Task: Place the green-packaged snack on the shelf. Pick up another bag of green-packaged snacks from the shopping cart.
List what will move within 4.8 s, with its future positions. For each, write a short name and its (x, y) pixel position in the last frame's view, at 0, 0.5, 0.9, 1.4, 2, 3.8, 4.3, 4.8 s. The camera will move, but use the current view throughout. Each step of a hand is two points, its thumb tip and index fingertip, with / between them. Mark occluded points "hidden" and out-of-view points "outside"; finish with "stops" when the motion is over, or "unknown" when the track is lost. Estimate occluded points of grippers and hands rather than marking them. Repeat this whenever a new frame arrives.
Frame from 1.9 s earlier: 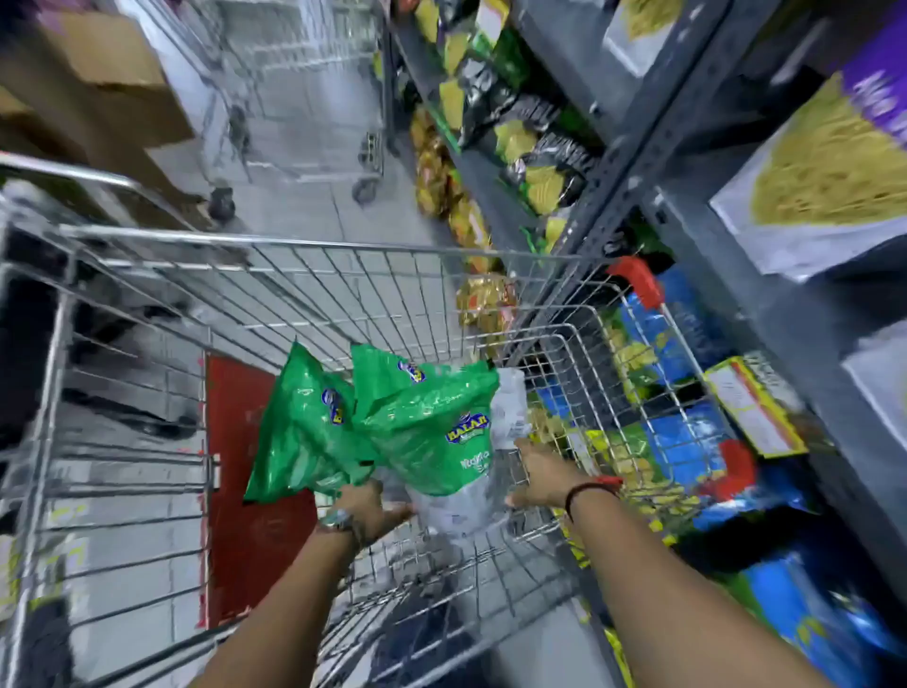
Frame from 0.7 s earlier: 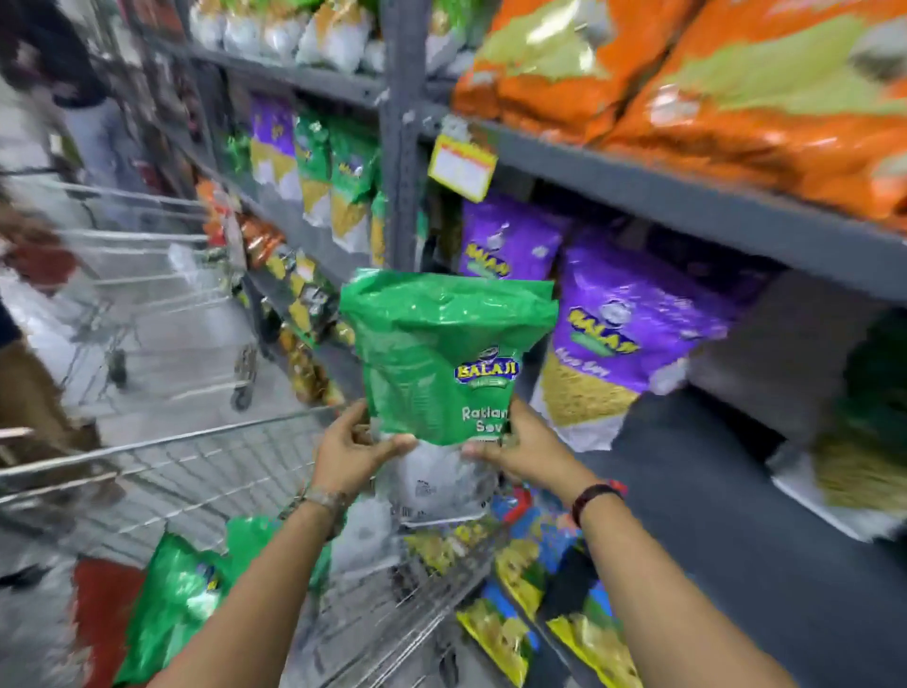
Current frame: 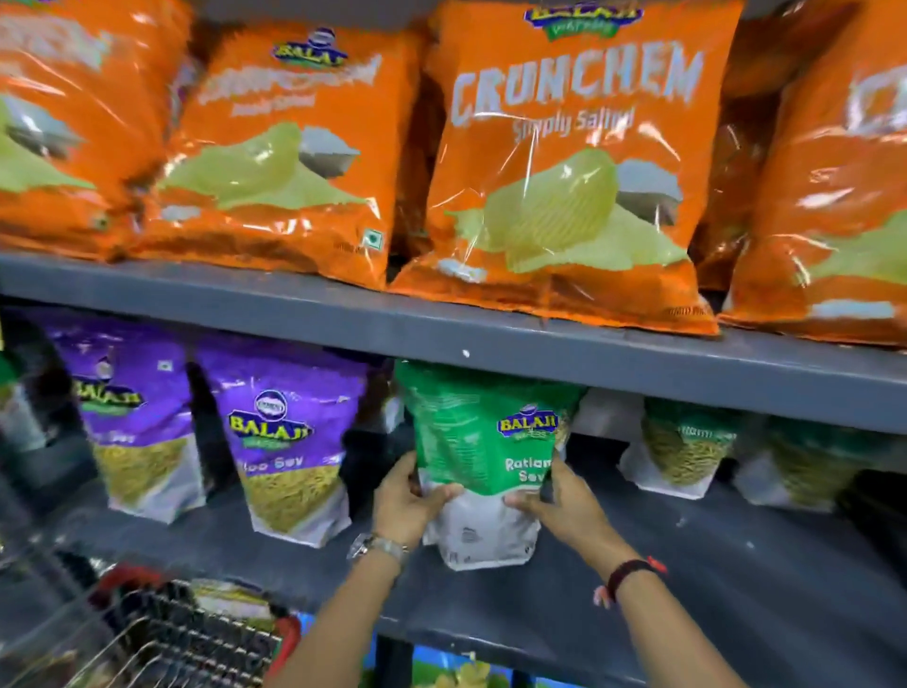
green Balaji Ratlami Sev bag: (485, 457) (509, 468) (516, 475) (511, 474) (503, 462) hidden hidden hidden
left hand: (467, 490)/(442, 463) (500, 557)/(464, 493) (481, 528)/(472, 510) (524, 570)/(473, 505) (459, 523)/(464, 509) unknown
right hand: (503, 500)/(517, 456) (532, 568)/(551, 490) (521, 593)/(547, 516) (521, 562)/(538, 497) (514, 556)/(541, 489) unknown

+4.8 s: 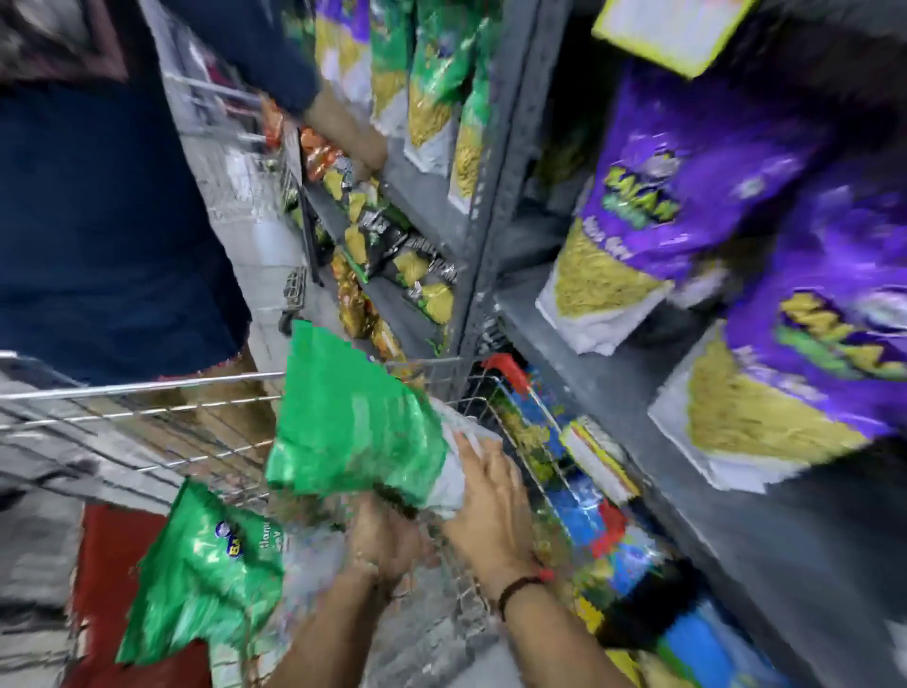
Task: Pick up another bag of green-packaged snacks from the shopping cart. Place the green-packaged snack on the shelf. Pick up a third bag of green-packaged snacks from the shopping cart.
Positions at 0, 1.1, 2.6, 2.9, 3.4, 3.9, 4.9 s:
green Balaji Ratlami Sev bag: (376, 433) hidden outside outside hidden hidden hidden
green Balaji Ratlami Sev bag: (220, 575) (220, 575) (220, 575) (220, 575) (220, 575) (220, 575) (234, 543)

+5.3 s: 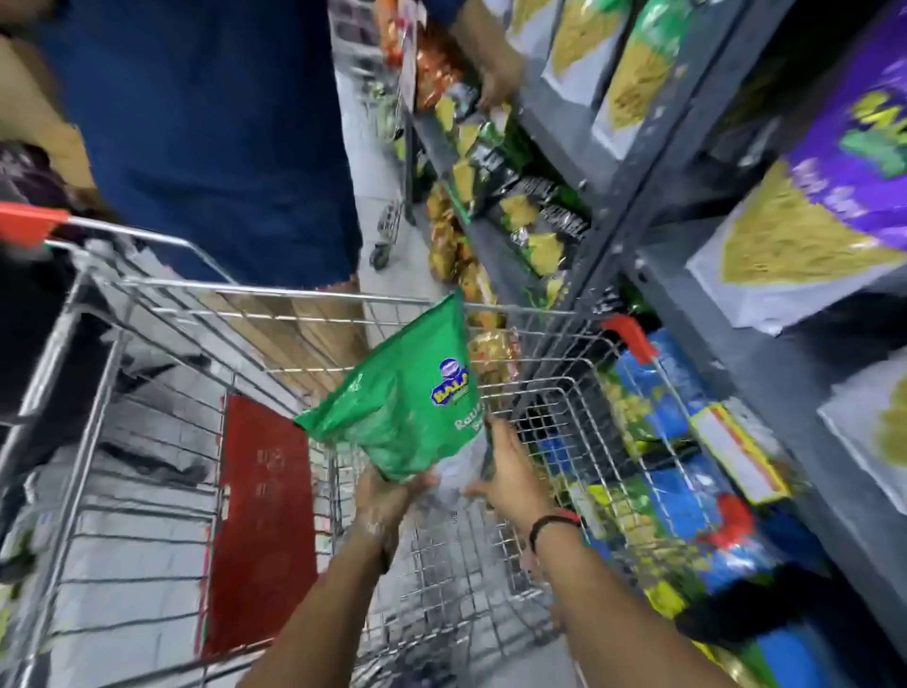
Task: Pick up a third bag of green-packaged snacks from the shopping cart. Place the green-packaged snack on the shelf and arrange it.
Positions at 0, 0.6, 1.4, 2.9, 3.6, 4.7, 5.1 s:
right hand: (462, 488)/(479, 415) outside unknown

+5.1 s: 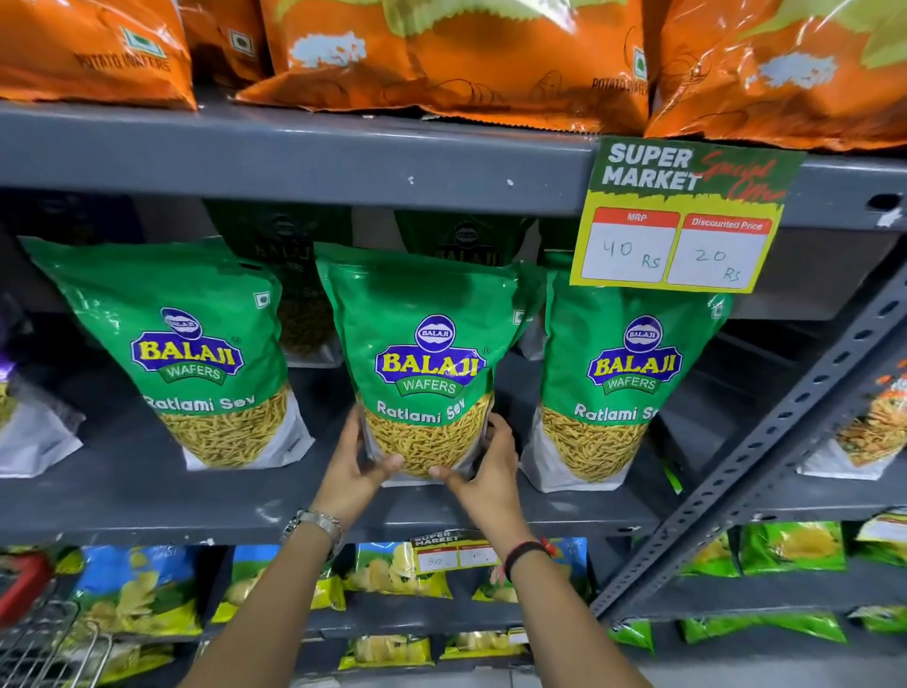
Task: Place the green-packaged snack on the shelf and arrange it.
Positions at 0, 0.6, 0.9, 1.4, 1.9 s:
green Balaji Ratlami Sev bag: (191, 359) (191, 359) (191, 359) (243, 360) (242, 370)
left hand: (409, 453)/(372, 391) (412, 469)/(372, 410) (320, 483)/(296, 459) (217, 454)/(179, 396) (206, 480)/(184, 404)
right hand: (426, 468)/(480, 411) (428, 475)/(467, 419) (428, 497)/(444, 494) (233, 464)/(296, 393) (236, 480)/(293, 407)

